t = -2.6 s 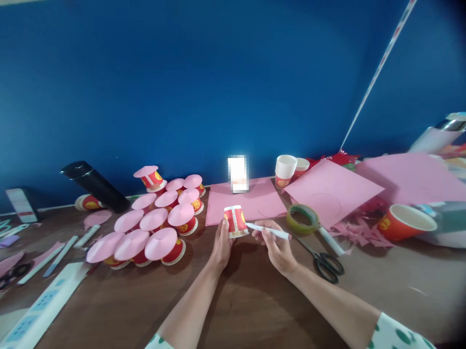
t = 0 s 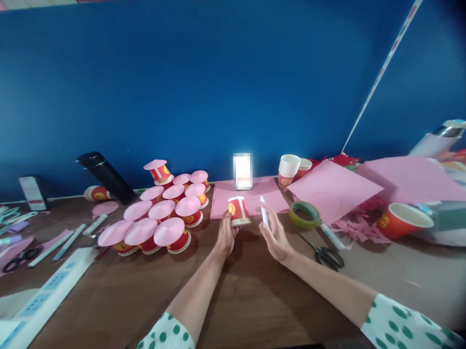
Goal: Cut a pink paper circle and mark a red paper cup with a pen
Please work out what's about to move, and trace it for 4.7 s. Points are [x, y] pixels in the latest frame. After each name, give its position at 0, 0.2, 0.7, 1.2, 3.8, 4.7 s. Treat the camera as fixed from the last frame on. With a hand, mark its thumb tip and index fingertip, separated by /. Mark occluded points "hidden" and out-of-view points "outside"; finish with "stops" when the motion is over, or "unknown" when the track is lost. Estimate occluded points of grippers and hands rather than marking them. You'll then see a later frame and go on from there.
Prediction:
white marker pen: [264, 214] [267, 210] [263, 221] [259, 224] [269, 222] [269, 211]
right hand: [262, 223]/[261, 205] [267, 220]/[263, 206] [263, 224]/[260, 221] [263, 229]/[256, 223] [270, 216]/[263, 219] [280, 212]/[268, 203]

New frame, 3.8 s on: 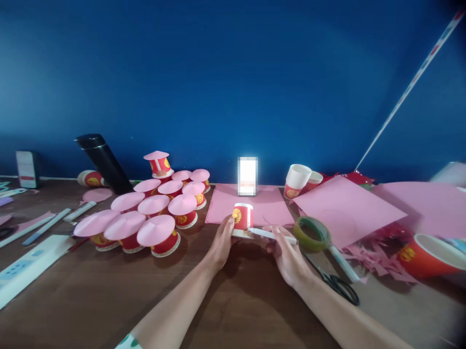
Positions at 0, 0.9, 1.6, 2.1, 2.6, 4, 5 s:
white marker pen: [272, 236] [274, 223] [265, 233] [266, 228] [264, 230] [260, 234] [259, 233]
right hand: [275, 228]/[265, 230] [288, 225]/[273, 213] [266, 235]/[259, 228] [270, 232]/[265, 227] [268, 235]/[258, 226] [266, 237]/[255, 231] [266, 236]/[255, 231]

